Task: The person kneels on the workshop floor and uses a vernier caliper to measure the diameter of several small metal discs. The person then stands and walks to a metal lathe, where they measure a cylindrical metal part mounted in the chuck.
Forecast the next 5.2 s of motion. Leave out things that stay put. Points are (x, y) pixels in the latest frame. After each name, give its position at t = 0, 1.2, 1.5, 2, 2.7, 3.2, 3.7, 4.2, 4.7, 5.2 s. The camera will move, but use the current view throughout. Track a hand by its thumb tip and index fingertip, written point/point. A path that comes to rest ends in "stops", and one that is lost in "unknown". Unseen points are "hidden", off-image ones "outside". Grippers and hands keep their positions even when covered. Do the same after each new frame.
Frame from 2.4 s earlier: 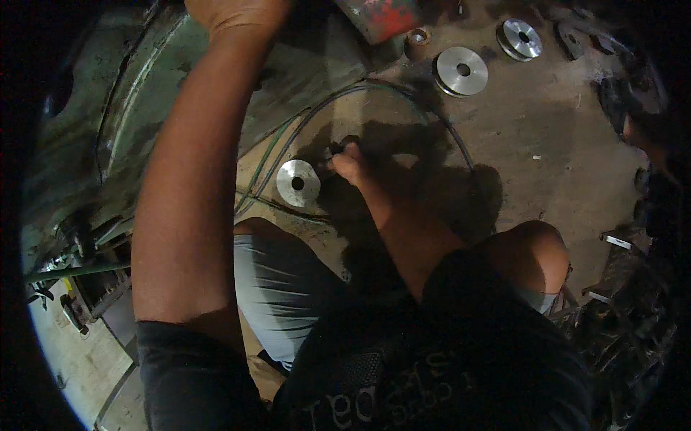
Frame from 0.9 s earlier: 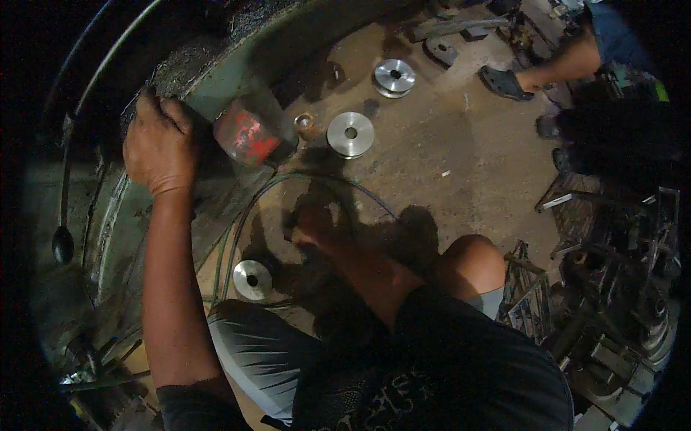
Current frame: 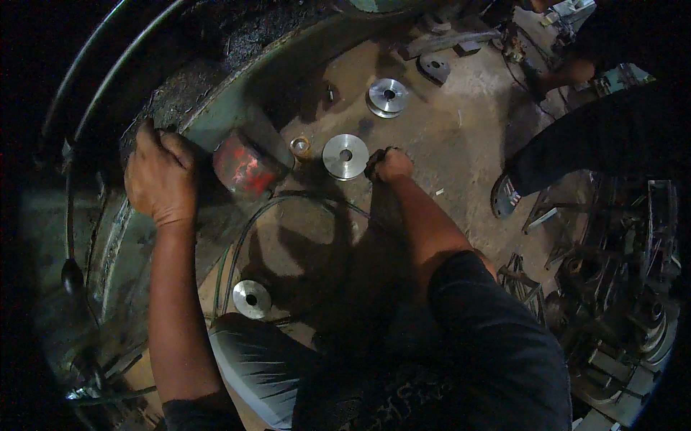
dark metal block: (375, 164) (376, 148) (375, 147) (378, 152) hidden hidden (380, 149) stops
silver vernier caliper: hidden hidden hidden hidden hidden hidden hidden (574, 173) (400, 158) (404, 158)
left hand: (165, 134)/(148, 123) (160, 132)/(139, 124) (162, 137)/(145, 124) (184, 138)/(164, 128) (195, 124)/(171, 109) (193, 128)/(178, 118) (193, 126)/(173, 113) (184, 118)/(170, 110) (177, 114)/(163, 104) (169, 115)/(157, 99)
right hand: (378, 167)/(384, 159) (380, 158)/(385, 130) (377, 153)/(379, 136) (381, 154)/(386, 131) unknown

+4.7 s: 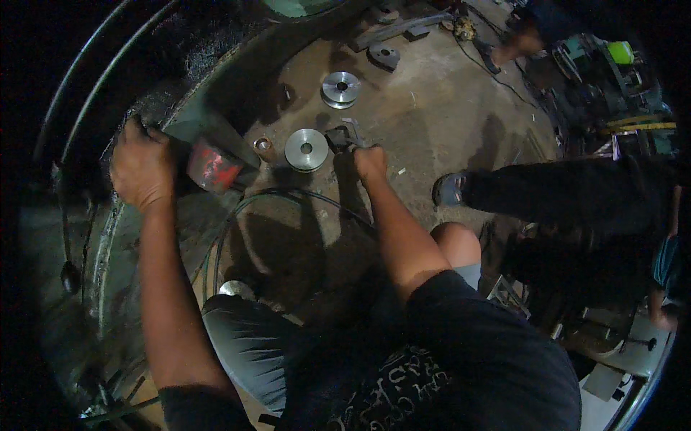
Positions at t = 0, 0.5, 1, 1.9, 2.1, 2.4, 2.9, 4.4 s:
silver vernier caliper: (357, 143) (362, 144) (366, 149) (365, 148) (370, 143) (375, 123) (376, 147) (357, 162)
left hand: (149, 129)/(136, 121) (142, 131)/(130, 117) (140, 133)/(130, 122) (141, 134)/(130, 124) (145, 134)/(133, 125) (152, 131)/(140, 128) (154, 129)/(145, 133) (154, 129)/(144, 134)
right hand: (358, 152)/(367, 154) (354, 152)/(367, 140) (360, 156)/(368, 150) (359, 154)/(371, 151) (364, 148)/(377, 143) (372, 133)/(379, 121) (378, 165)/(387, 139) (356, 181)/(356, 148)

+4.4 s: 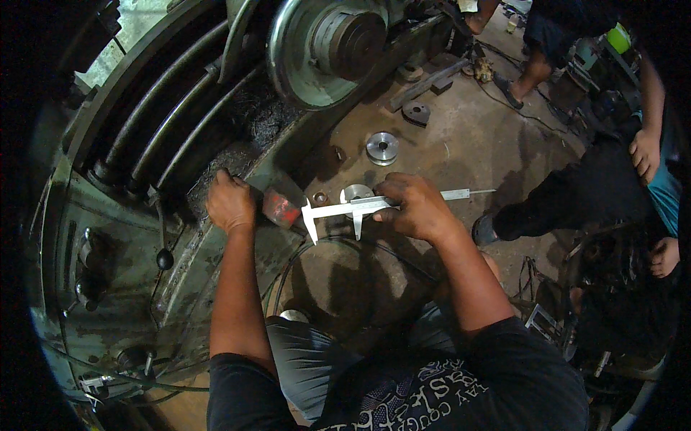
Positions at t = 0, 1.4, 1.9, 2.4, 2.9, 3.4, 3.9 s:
silver vernier caliper: (381, 203) (382, 210) (417, 169) (409, 191) (410, 195) (407, 196) (397, 203)
left hand: (235, 178)/(227, 181) (233, 178)/(224, 178) (232, 176)/(222, 174) (231, 177)/(222, 169) stops
right hand: (382, 217)/(380, 193) (384, 221)/(383, 203) (413, 179)/(423, 172) (407, 197)/(418, 194) (405, 201)/(417, 198) (404, 201)/(415, 199) (393, 208)/(403, 206)

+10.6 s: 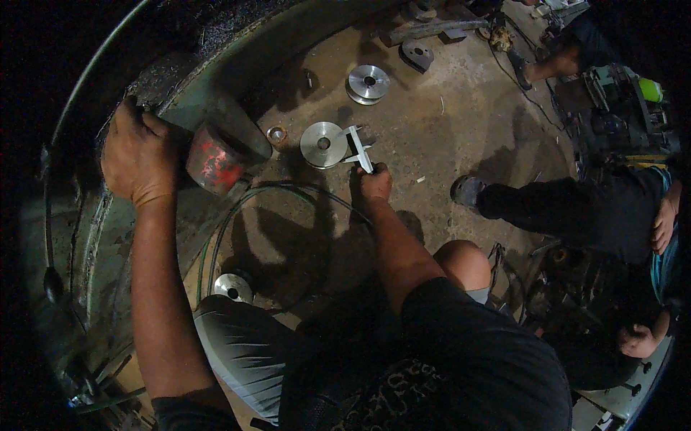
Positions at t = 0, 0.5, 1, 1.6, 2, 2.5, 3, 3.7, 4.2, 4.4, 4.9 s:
silver vernier caliper: (366, 164) (366, 165) (365, 165) (365, 165) (364, 165) (364, 165) (365, 166) (365, 166) (378, 143) (389, 123) (395, 133)
left hand: (142, 113)/(133, 99) (143, 113)/(133, 99) (143, 113)/(133, 99) (143, 113)/(133, 99) (143, 111)/(133, 98) (143, 112)/(133, 97) (144, 111)/(133, 98) (146, 110)/(135, 98) (152, 110)/(141, 108) stops
right hand: (360, 170)/(372, 168) (359, 171)/(371, 168) (358, 171)/(369, 170) (358, 172)/(370, 170) (358, 171)/(370, 169) (358, 171)/(369, 169) (358, 171)/(370, 169) (358, 171)/(370, 170) (374, 150)/(386, 148) (383, 134)/(395, 128) (389, 148)/(403, 133)

